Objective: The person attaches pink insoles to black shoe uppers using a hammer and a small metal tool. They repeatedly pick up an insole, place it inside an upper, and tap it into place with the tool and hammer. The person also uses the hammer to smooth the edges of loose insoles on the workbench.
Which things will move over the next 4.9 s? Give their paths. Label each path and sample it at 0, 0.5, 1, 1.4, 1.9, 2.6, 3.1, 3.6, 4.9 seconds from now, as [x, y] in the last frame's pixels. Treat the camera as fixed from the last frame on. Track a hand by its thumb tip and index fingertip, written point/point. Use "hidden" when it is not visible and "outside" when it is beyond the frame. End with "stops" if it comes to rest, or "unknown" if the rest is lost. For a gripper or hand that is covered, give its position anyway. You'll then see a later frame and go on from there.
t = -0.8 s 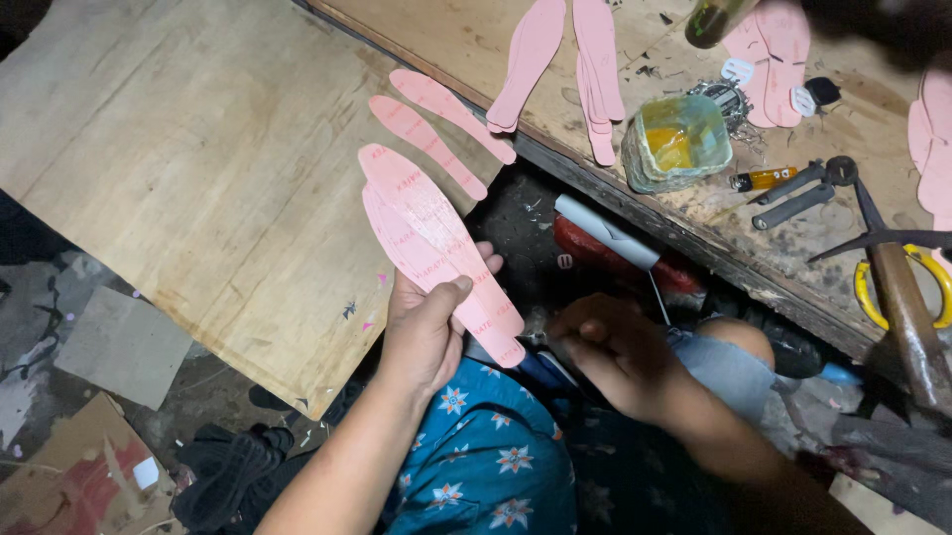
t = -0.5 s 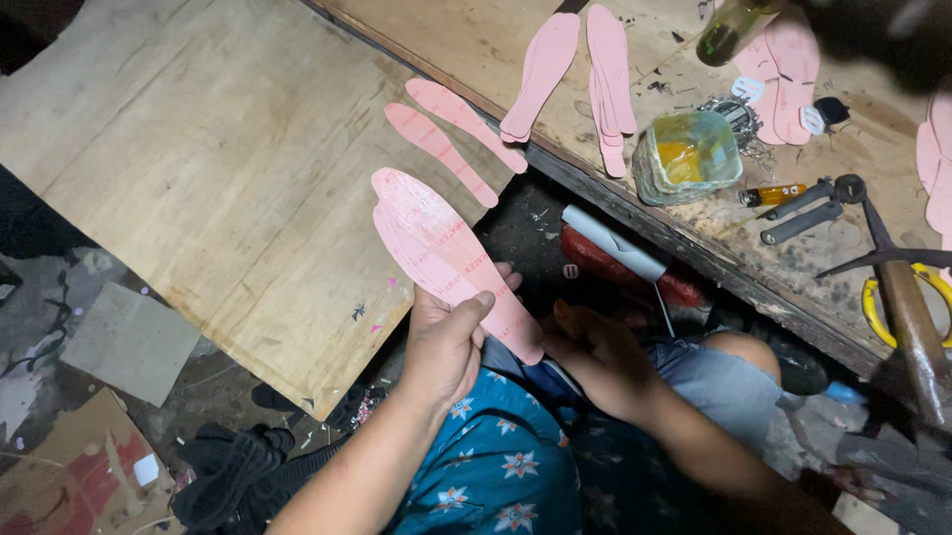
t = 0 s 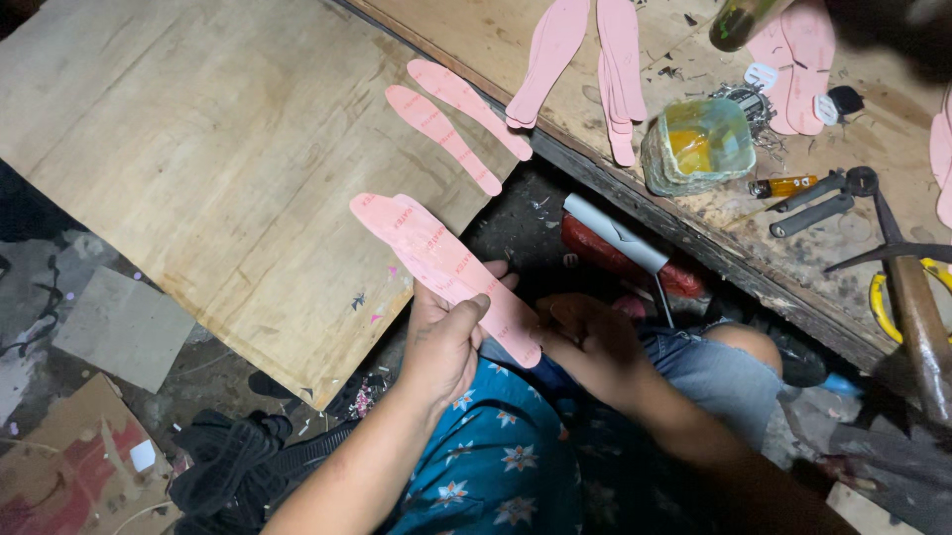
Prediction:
pink insole: [442, 267] [441, 276] [426, 275] [420, 274] [420, 251] [417, 164] stops
small stack of pink insoles: [461, 297] [461, 307] [456, 314] [445, 309] [429, 299] [409, 297] [413, 289] [431, 275] [503, 322]
glue brush with orange handle: [567, 314] [560, 313] [546, 309] [533, 309] [546, 291] [517, 197] [520, 199] [529, 317] [589, 333]
left hand: [481, 303]/[462, 251] [477, 304]/[460, 262] [467, 311]/[460, 276] [462, 311]/[454, 276] [450, 307]/[442, 279] [437, 322]/[430, 294] [437, 320]/[431, 285] [447, 283]/[445, 254] [495, 355]/[529, 296]
right hand: [534, 336]/[543, 324] [523, 340]/[517, 322] [516, 333]/[525, 321] [505, 326]/[525, 322] [501, 290]/[511, 302] [482, 216]/[472, 216] [484, 217]/[481, 220] [498, 353]/[503, 346] [566, 325]/[561, 303]

